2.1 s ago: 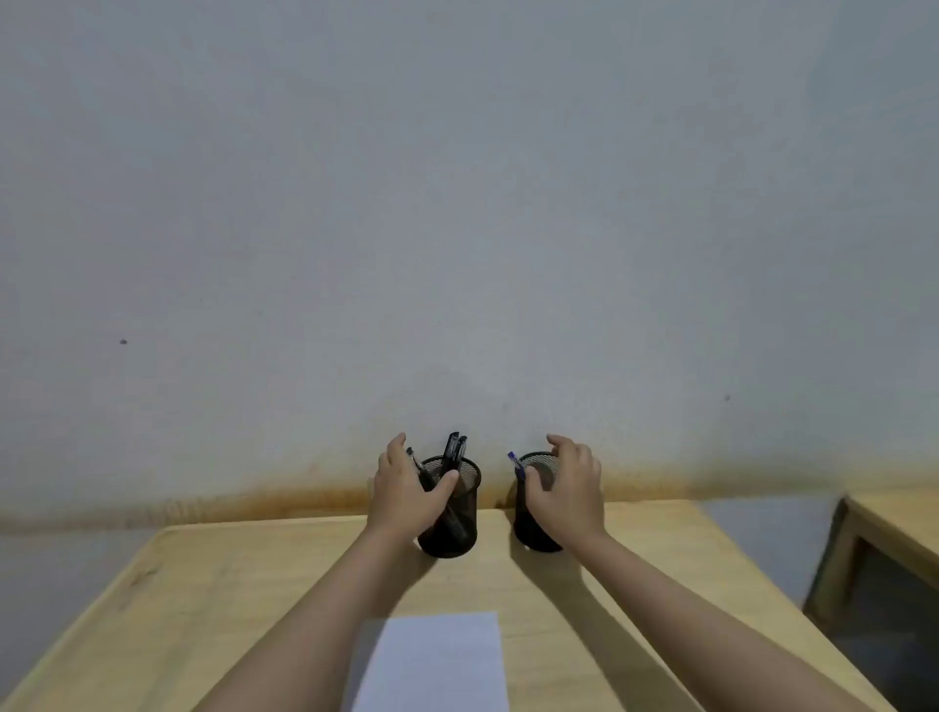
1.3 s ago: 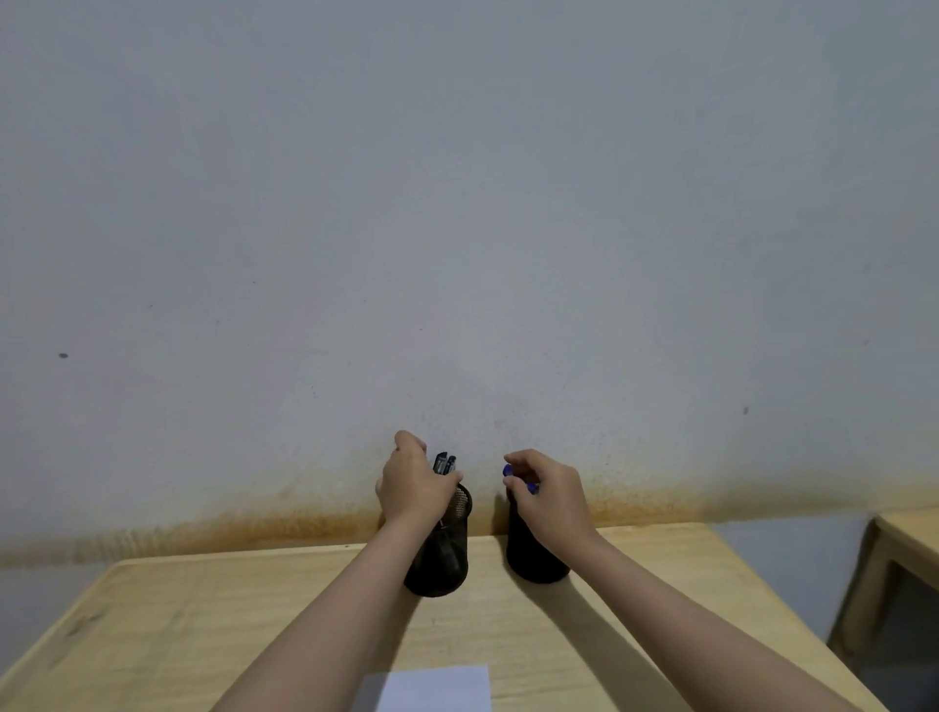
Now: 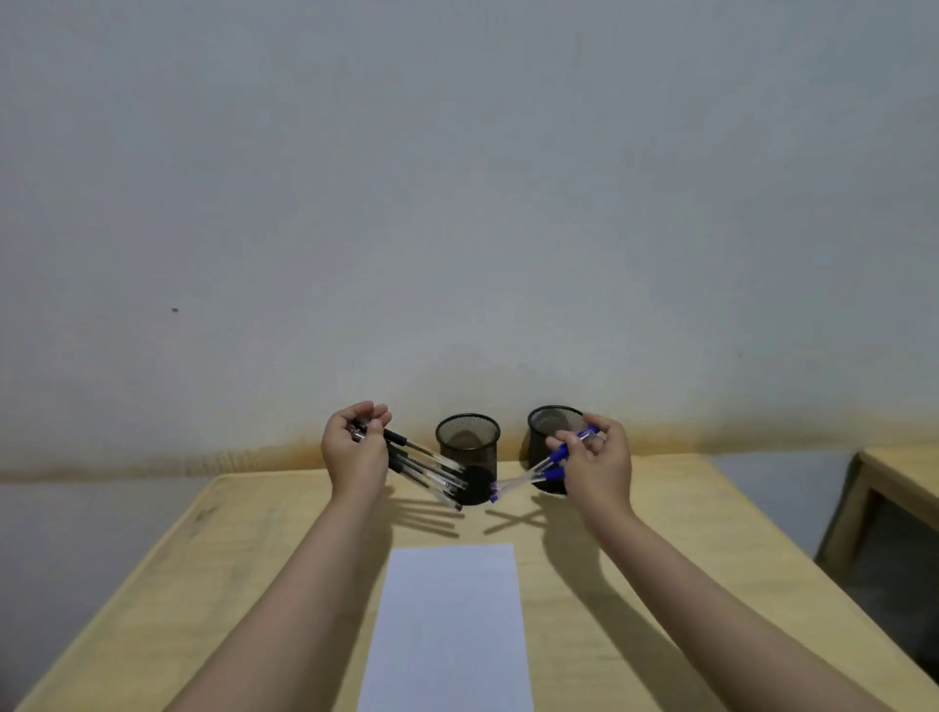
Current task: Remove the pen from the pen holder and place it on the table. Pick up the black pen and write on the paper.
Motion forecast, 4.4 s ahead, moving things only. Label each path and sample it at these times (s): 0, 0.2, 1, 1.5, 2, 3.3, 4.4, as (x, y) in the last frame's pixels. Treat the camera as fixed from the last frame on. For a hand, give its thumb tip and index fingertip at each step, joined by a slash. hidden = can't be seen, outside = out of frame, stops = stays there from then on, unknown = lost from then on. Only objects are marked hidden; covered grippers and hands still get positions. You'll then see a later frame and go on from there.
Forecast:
black pen: (415, 477) (416, 516) (432, 541) (416, 542) (429, 537) (602, 497) (479, 529)
black pen: (414, 467) (411, 505) (430, 532) (419, 532) stops
black pen: (411, 458) (411, 493) (418, 519) stops
black pen: (411, 445) (410, 481) (425, 503) stops
pair of blue pens: (544, 468) (544, 508) (509, 522) (528, 539) stops
white sheet of paper: (449, 628) (449, 628) (449, 628) (449, 628) (453, 639) (448, 674) (463, 675)
clear and black pen cap: hidden hidden hidden hidden hidden (412, 570) (305, 605)
left hand: (369, 423)/(368, 406) (370, 467)/(367, 452) (409, 549)/(408, 529) (410, 608)/(408, 562) (408, 604)/(402, 556) (404, 583)/(411, 575) (421, 646)/(412, 594)
right hand: (574, 432)/(583, 415) (576, 486)/(587, 470) (496, 511)/(494, 509) (454, 528)/(454, 527) (465, 529)/(460, 532) (581, 476)/(581, 491) (452, 515)/(457, 516)

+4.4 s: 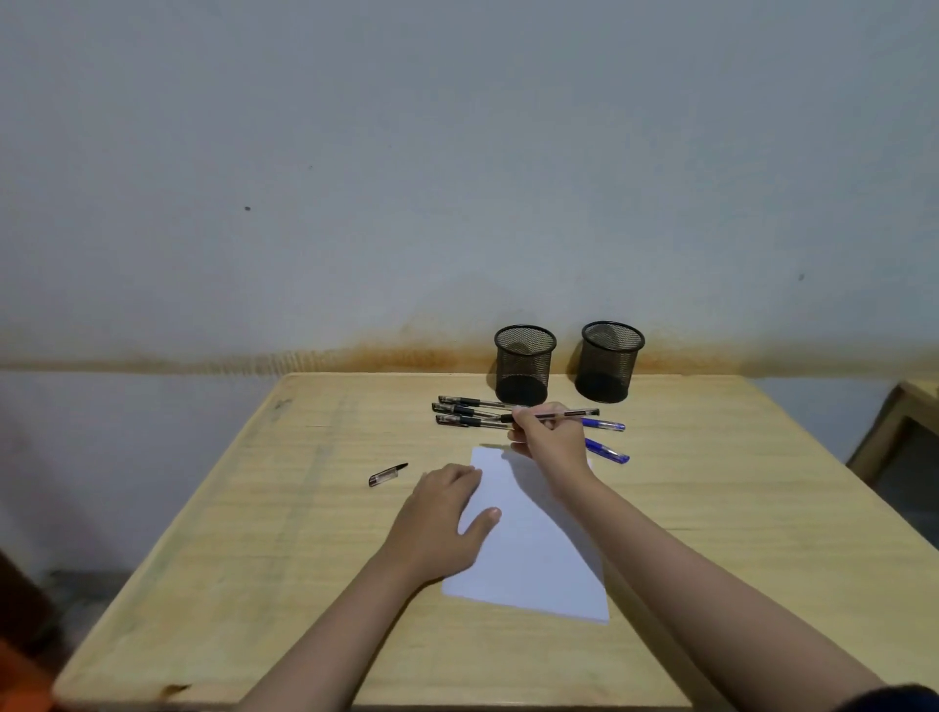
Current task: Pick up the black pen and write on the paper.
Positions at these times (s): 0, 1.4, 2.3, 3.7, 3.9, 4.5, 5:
black pen: (546, 417) (530, 438) (533, 440) (531, 436) (558, 438) (582, 460) (466, 509)
white sheet of paper: (527, 534) (563, 548) stops
clear and black pen cap: (387, 474) (387, 474) (387, 474) (452, 459) (485, 449) hidden hidden
left hand: (495, 507)/(480, 471) (491, 523)/(483, 474) (493, 524)/(483, 474) (442, 465)/(453, 457) (472, 454)/(480, 447) (495, 472)/(513, 467) (415, 473)/(411, 445)
right hand: (517, 407)/(521, 409) (496, 448)/(508, 449) (500, 449)/(511, 449) (501, 433)/(504, 439) (523, 433)/(525, 438) (537, 465)/(543, 464) (447, 497)/(450, 484)

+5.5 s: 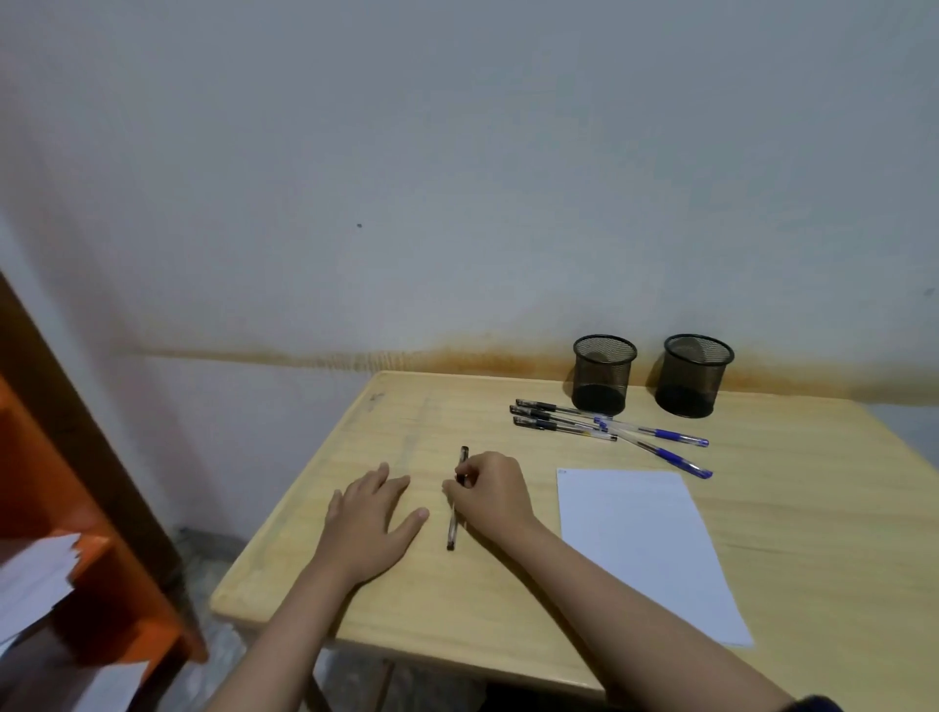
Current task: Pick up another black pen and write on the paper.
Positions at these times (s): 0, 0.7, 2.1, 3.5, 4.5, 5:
black pen: (563, 429) (552, 426) (657, 461) (674, 465) (630, 439) (619, 443)
left hand: (426, 507)/(410, 471) (425, 506)/(410, 473) (581, 469)/(587, 454) (401, 501)/(400, 493) (573, 514)/(558, 466) (573, 516)/(559, 465)
right hand: (448, 479)/(456, 478) (548, 425)/(554, 420) (633, 491)/(643, 501) (625, 456)/(624, 452) (582, 442)/(593, 449) (580, 454)/(591, 457)

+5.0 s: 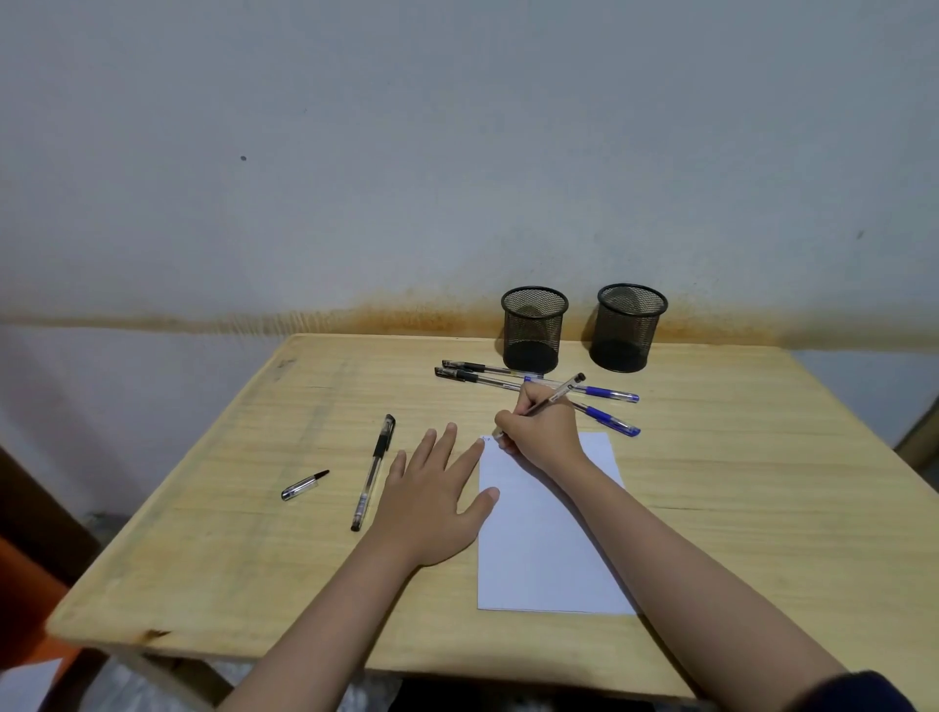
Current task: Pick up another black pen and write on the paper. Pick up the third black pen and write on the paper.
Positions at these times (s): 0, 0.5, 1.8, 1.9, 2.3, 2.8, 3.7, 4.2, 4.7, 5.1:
black pen: (541, 405) (542, 406) (547, 402) (547, 401) (498, 431) (471, 450) (420, 498) (393, 494) (382, 483) (392, 478)
clear and black pen cap: (305, 484) (305, 484) (305, 484) (305, 484) (304, 485) (353, 464) hidden hidden hidden hidden
left hand: (492, 487)/(481, 432) (492, 486)/(481, 432) (495, 486)/(474, 440) (471, 476)/(455, 439) (295, 493)/(297, 472) (348, 474)/(356, 464) (366, 441)/(378, 434) (319, 499)/(307, 461) stops
right hand: (504, 418)/(515, 421) (505, 416)/(516, 419) (494, 393)/(509, 405) (494, 392)/(504, 402) (468, 418)/(467, 427) (442, 439)/(443, 446) (421, 469)/(399, 454) (397, 460)/(407, 448) (396, 442)/(405, 443) (485, 378)/(493, 375)

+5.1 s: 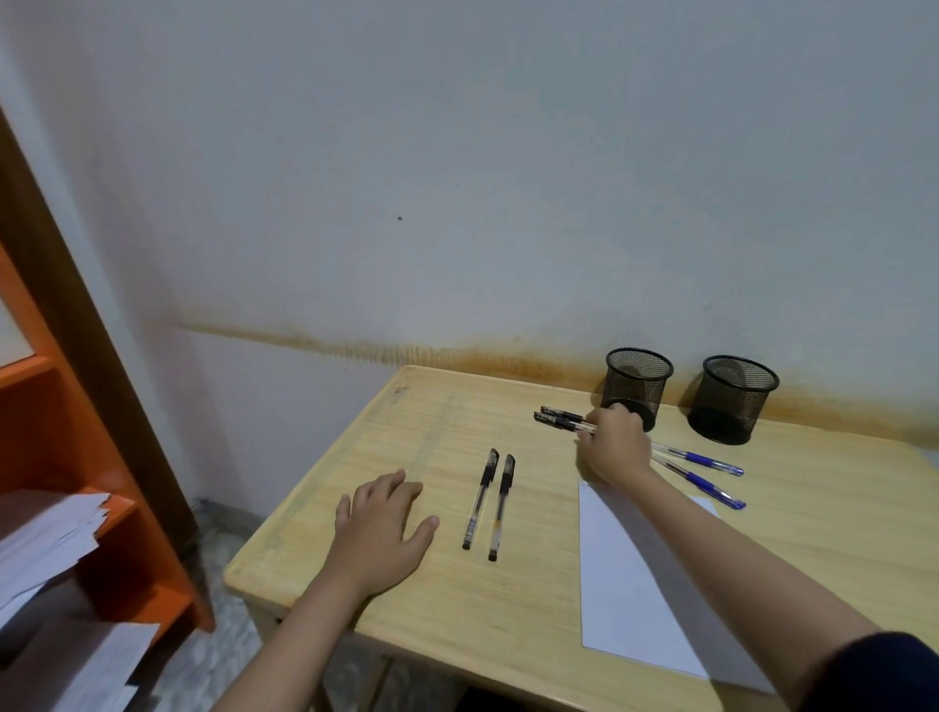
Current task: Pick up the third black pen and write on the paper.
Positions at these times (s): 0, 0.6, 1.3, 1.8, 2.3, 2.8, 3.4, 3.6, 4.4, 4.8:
black pen: (580, 427) (554, 448) (686, 541) (673, 560) (674, 551) (727, 525) (675, 463) (668, 463) stops
left hand: (435, 512)/(423, 479) (440, 513)/(424, 471) (581, 519)/(591, 486) (471, 511)/(496, 485) (414, 511)/(423, 498) (574, 535)/(569, 493) (612, 522)/(588, 479) (612, 524)/(597, 483) stops
right hand: (585, 429)/(591, 427) (566, 453)/(557, 443) (643, 544)/(650, 520) (616, 532)/(619, 538) (616, 525)/(620, 527) (675, 504)/(681, 510) (623, 453)/(634, 464) (620, 456)/(633, 466) (621, 467)/(633, 470) (624, 467)/(634, 470)

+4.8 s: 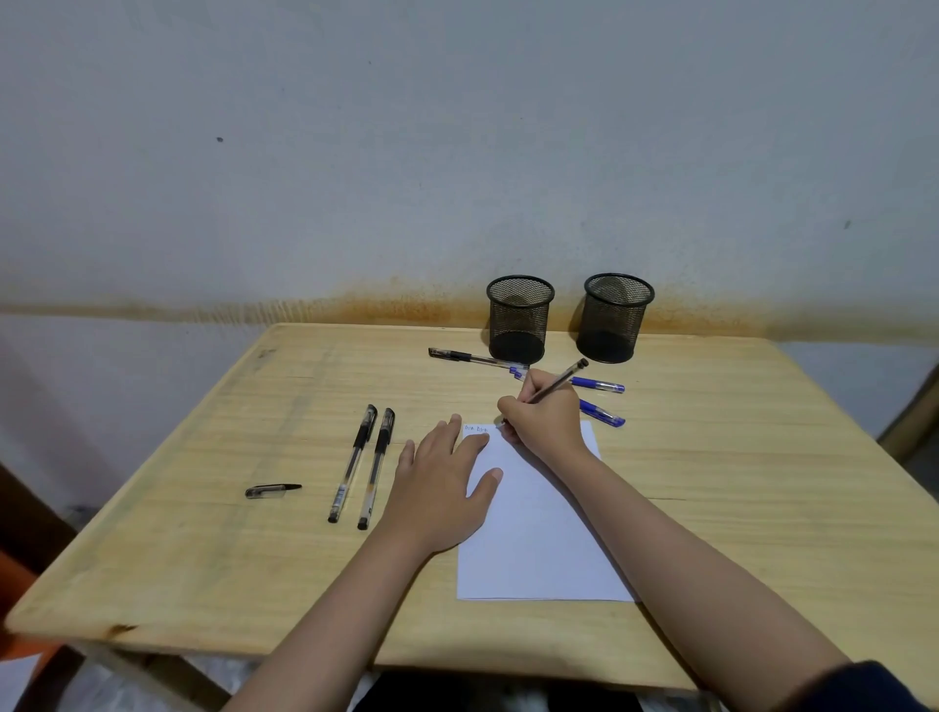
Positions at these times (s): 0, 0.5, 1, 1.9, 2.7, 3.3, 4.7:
black pen: (543, 392) (544, 392) (561, 388) (493, 446) (505, 479) (645, 561) hidden
left hand: (493, 465)/(485, 429) (492, 466)/(484, 431) (493, 467)/(485, 432) (277, 488)/(285, 479) (405, 478)/(425, 468) (550, 499)/(575, 486) outside
right hand: (508, 403)/(516, 405) (512, 403)/(520, 405) (521, 383)/(528, 393) (458, 449)/(458, 449) (455, 487)/(464, 482) (614, 547)/(607, 527) outside

